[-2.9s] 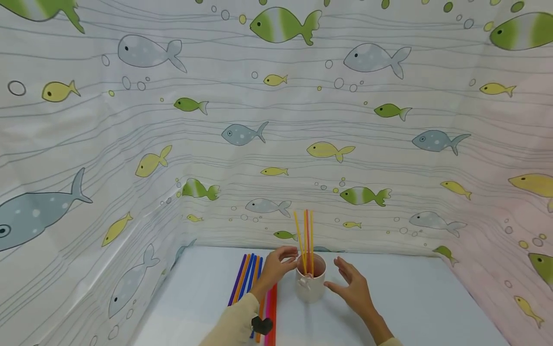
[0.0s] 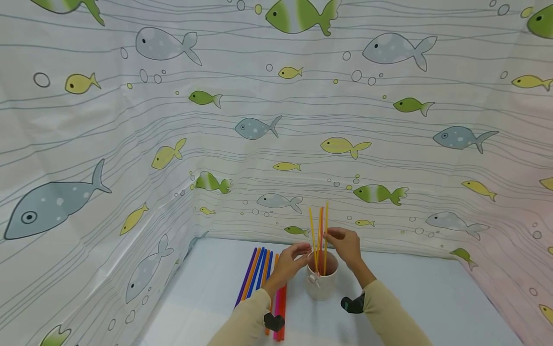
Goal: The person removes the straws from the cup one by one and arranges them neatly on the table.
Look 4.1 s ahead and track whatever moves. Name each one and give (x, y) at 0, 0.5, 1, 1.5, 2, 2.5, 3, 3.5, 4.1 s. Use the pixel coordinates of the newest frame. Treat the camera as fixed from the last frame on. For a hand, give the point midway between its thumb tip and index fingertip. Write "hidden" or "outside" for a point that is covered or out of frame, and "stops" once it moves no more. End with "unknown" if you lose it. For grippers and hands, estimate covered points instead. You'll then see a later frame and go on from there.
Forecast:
yellow straw: (327, 240) (332, 227) (348, 206) (356, 238) (352, 270) (348, 286) (347, 294) (349, 300) (350, 297)
right hand: (320, 234) (328, 214) (344, 197) (350, 224) (346, 255) (342, 273) (342, 281) (342, 284) (347, 277)

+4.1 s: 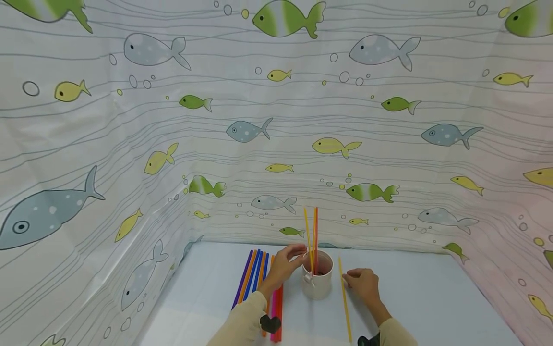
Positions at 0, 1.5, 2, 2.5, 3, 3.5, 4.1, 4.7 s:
pink straw: (316, 241) (316, 241) (316, 241) (317, 242) (318, 240) (323, 227) (334, 205) (347, 225)
right hand: (342, 276) (314, 234) (312, 238) (312, 240) (314, 236) (320, 219) (332, 197) (344, 213)

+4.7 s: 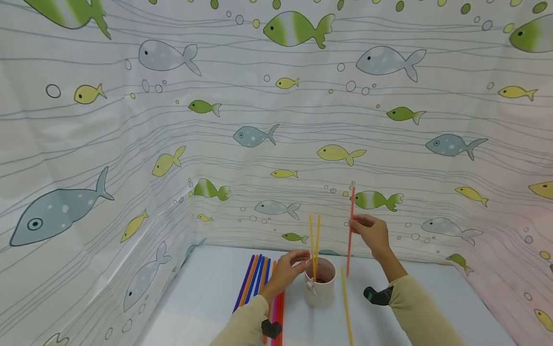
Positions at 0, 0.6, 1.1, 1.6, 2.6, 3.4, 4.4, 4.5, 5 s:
pink straw: (351, 232) (353, 270) (356, 291) (355, 301) (351, 306) stops
right hand: (348, 219) (349, 256) (350, 277) (349, 286) (346, 291) (348, 272) (322, 244) (320, 244) (315, 245)

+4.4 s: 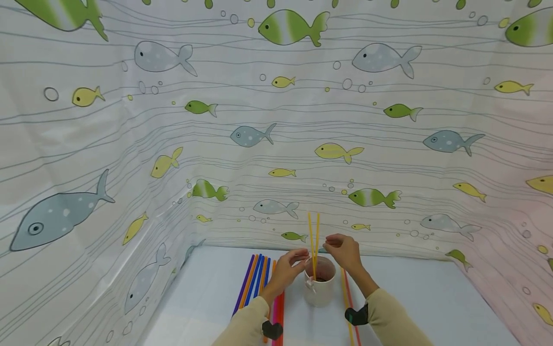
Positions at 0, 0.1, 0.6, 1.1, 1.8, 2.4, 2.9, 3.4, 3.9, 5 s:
yellow straw: (317, 248) (317, 248) (317, 248) (317, 248) (317, 248) (324, 239) (335, 219) (352, 222) (353, 260) (355, 297)
right hand: (321, 243) (319, 243) (314, 243) (312, 246) (312, 246) (320, 229) (333, 210) (347, 212) (348, 245) (349, 282)

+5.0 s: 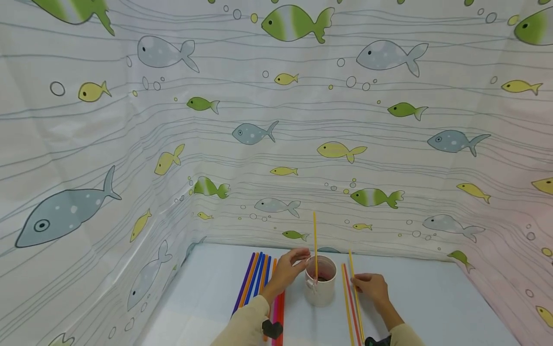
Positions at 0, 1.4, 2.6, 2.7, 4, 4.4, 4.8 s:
right hand: (350, 281) (350, 286) (344, 250) (341, 246) (311, 245) stops

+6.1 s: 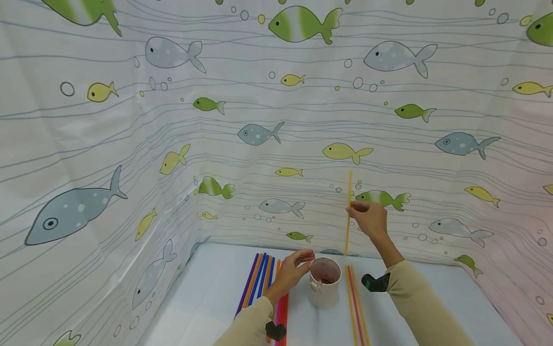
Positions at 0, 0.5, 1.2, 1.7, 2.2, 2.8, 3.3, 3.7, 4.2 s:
yellow straw: (348, 212) (359, 238) (365, 272) (365, 293) (363, 301) (364, 305) stops
right hand: (346, 207) (356, 228) (360, 263) (359, 281) (358, 290) (358, 293) (358, 293) (360, 284) (353, 267)

